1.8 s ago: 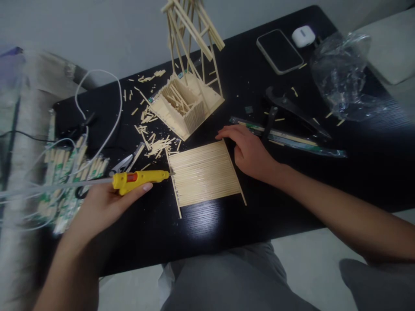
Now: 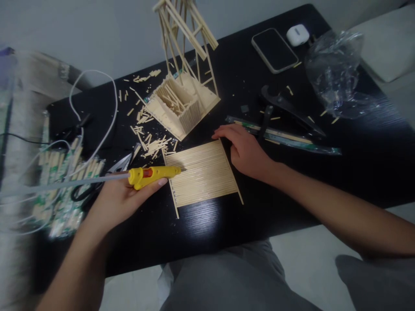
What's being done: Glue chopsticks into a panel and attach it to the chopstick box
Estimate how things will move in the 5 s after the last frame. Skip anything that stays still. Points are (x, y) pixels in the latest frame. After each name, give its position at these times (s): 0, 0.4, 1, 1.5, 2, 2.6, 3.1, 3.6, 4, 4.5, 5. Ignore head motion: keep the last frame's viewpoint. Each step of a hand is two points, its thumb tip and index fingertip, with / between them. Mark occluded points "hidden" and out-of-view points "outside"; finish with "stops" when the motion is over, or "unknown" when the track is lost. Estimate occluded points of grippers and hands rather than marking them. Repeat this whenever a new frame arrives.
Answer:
yellow hot glue gun: (151, 175) (160, 173) (169, 169) (174, 168) (185, 164) (194, 160) (200, 160) (154, 171) (133, 179) stops
left hand: (166, 182)/(165, 176) (171, 180)/(171, 173) (181, 178)/(179, 172) (186, 176)/(186, 168) (196, 173)/(192, 169) (206, 170)/(200, 164) (212, 169)/(206, 163) (165, 180)/(162, 173) (144, 185)/(139, 187) (145, 186)/(140, 190) (146, 187)/(141, 188)

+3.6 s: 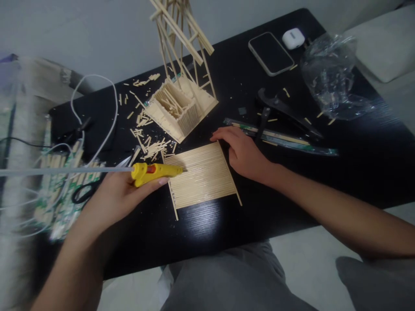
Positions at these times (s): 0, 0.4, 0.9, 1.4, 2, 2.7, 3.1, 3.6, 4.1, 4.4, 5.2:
yellow hot glue gun: (154, 173) (132, 181) (133, 181) (134, 181) (140, 180) (157, 174) (161, 173) (163, 171) (170, 170) (173, 169) (192, 162)
left hand: (164, 183)/(162, 175) (143, 187)/(139, 189) (144, 188)/(140, 192) (146, 189)/(140, 190) (154, 186)/(150, 187) (166, 183)/(168, 174) (171, 181)/(171, 175) (175, 180)/(175, 171) (179, 177)/(177, 173) (183, 176)/(179, 175) (204, 168)/(198, 165)

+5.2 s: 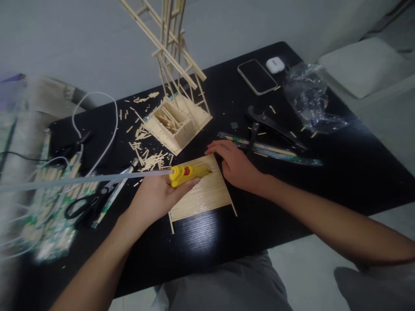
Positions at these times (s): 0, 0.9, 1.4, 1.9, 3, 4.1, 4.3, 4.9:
yellow hot glue gun: (188, 174) (194, 172) (161, 184) hidden (141, 189) (152, 185) (158, 183) (161, 183)
left hand: (200, 180)/(194, 176) (205, 180)/(198, 178) (171, 193)/(169, 187) unknown

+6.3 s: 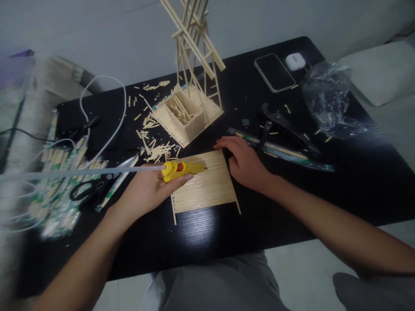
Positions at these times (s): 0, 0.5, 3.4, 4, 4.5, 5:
yellow hot glue gun: (182, 169) (191, 167) (150, 174) (162, 170) (167, 168) (173, 167)
left hand: (191, 178)/(187, 176) (200, 175)/(194, 175) (159, 184)/(159, 179) (170, 180)/(170, 175) unknown

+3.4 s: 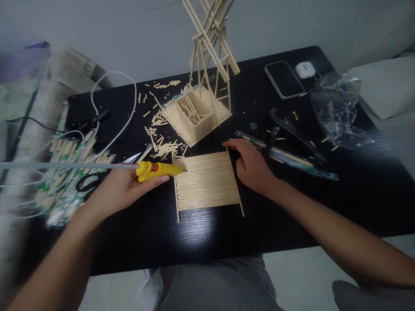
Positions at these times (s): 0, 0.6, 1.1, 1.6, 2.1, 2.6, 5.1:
yellow hot glue gun: (157, 170) (168, 167) (174, 166) (180, 165) (188, 164) (192, 164) (159, 160)
left hand: (165, 181)/(164, 176) (176, 178)/(175, 172) unknown

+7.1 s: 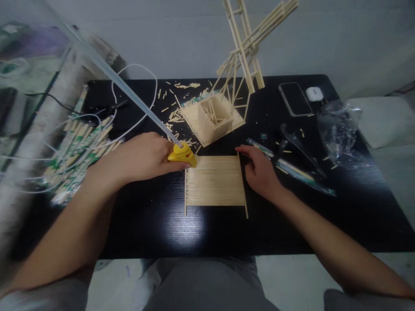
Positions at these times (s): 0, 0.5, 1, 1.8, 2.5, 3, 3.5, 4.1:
yellow hot glue gun: hidden (188, 157) (192, 157) (195, 158) (199, 159) (203, 159) (207, 160) (209, 160)

